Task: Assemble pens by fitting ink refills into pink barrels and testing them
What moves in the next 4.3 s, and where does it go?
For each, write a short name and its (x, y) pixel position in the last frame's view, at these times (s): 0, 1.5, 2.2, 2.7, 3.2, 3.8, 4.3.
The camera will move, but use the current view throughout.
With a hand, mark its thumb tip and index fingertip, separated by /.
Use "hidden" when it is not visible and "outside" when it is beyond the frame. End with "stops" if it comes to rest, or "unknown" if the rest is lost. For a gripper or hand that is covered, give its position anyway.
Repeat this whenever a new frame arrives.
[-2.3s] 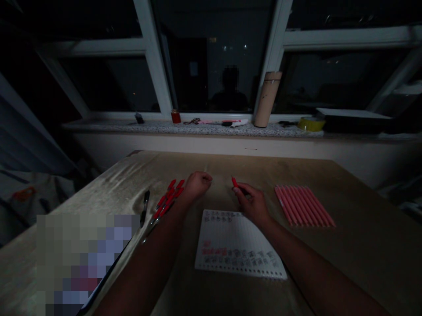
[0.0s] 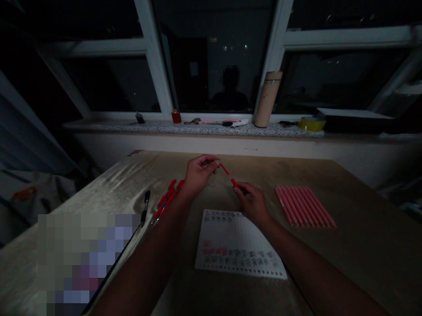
clear pen barrel: (239, 190) (247, 185) (242, 187) stops
red ink refill: (224, 169) (229, 187) stops
red pen grip sleeve: (234, 183) (243, 177) (235, 183) (217, 180) (211, 191) stops
left hand: (221, 162)/(219, 162) (221, 181)/(223, 181) (236, 185)/(235, 182) (214, 182)/(216, 179) (208, 192)/(208, 191) stops
right hand: (236, 189)/(233, 186) (244, 185)/(241, 181) (237, 189)/(234, 184) stops

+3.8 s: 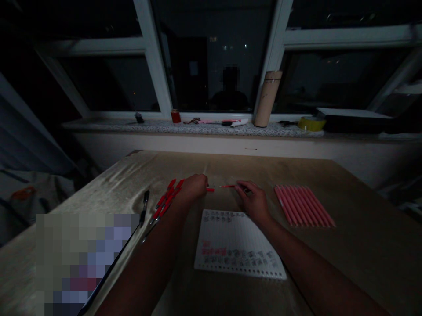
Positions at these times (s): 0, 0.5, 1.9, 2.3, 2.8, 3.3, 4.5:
clear pen barrel: (243, 188) (243, 188) (233, 185) (233, 185) (233, 185) (233, 185) (238, 188)
left hand: (205, 190)/(206, 189) (206, 190)/(205, 190) (232, 173)/(233, 175) (233, 174)/(230, 177) (234, 176)/(227, 174) (234, 176)/(230, 172) (227, 175)/(226, 173)
right hand: (237, 188)/(235, 184) (238, 188)/(235, 184) (234, 192)/(229, 191) (232, 193)/(229, 191) (233, 192)/(230, 190) (233, 193)/(229, 191) (237, 188)/(236, 185)

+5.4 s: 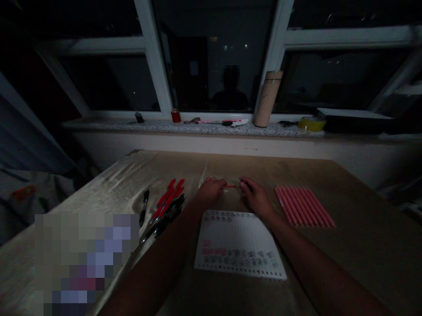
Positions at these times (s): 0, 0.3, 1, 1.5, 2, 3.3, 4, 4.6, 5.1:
left hand: (222, 191)/(225, 188) (223, 191)/(227, 188) (222, 190)/(225, 188) (221, 191)/(225, 189) (221, 191)/(225, 189) (220, 190)/(224, 189) (219, 191)/(224, 189) (219, 188)/(223, 184) (209, 176)/(211, 174)
right hand: (242, 185)/(238, 180) (244, 189)/(237, 185) (247, 194)/(238, 188) (245, 194)/(240, 189) (244, 192)/(239, 188) (252, 190)/(249, 188) (258, 189)/(256, 187) (244, 193)/(239, 190) (236, 193)/(233, 194)

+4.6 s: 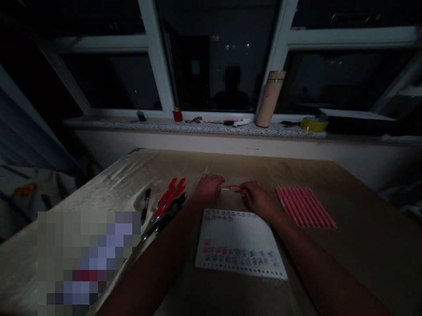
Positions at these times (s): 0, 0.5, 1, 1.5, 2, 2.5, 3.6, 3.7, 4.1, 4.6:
left hand: (220, 187)/(224, 184) (210, 176)/(212, 174) (193, 171)/(198, 171) (193, 170)/(199, 170) (198, 170)/(201, 171) (209, 177)/(208, 174) (225, 187)/(227, 188) (226, 188)/(227, 188) (227, 188)/(229, 187) (231, 188)/(231, 187)

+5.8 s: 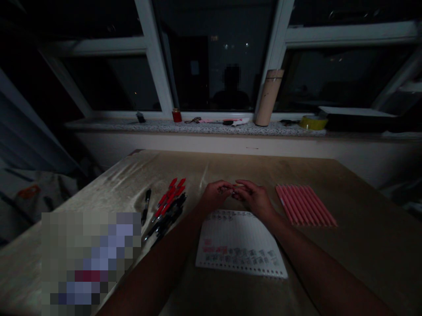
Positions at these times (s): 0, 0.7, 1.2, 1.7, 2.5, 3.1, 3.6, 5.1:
clear pen barrel: (231, 189) (231, 191) (220, 188) stops
clear pen cap with red clip: hidden hidden (237, 195) (242, 187) (244, 185) (243, 185) (240, 186) (225, 187)
left hand: (233, 192)/(233, 189) (238, 196)/(240, 195) (227, 187)/(228, 186) (224, 185)/(226, 183) (226, 187)/(227, 185) (226, 188)/(229, 184) (229, 186)/(232, 178) (224, 181)/(224, 182)
right hand: (237, 191)/(235, 184) (239, 187)/(234, 185) (238, 195)/(238, 194) (242, 189)/(241, 188) (245, 186)/(242, 185) (243, 188)/(240, 187) (240, 191)/(237, 186) (242, 191)/(238, 192)

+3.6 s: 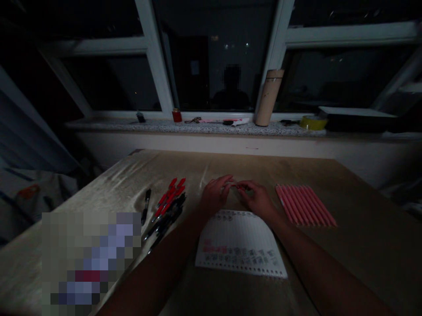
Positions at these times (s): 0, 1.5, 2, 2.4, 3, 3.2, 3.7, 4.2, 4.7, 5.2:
red ink refill: hidden (235, 188) (239, 188) (241, 187) (232, 155) (228, 157) (207, 165) (200, 168) (209, 170) (207, 170)
clear pen cap with red clip: (240, 186) (225, 187) (227, 188) (225, 189) (219, 188) (217, 188) (211, 187) stops
left hand: (229, 186)/(231, 178) (224, 181)/(224, 182) (227, 183)/(227, 184) (226, 183)/(226, 183) (224, 183)/(226, 181) (224, 182)/(225, 181) (209, 175)/(212, 173) (203, 176)/(205, 170) (212, 179)/(212, 171) (209, 178)/(208, 170)
right hand: (240, 191)/(237, 186) (242, 191)/(238, 192) (250, 193)/(247, 193) (250, 194)/(250, 194) (229, 166)/(230, 167) (226, 169)/(228, 169) (223, 172)/(223, 174) (218, 183)/(217, 186) (222, 178)/(221, 180) (227, 181)/(225, 183)

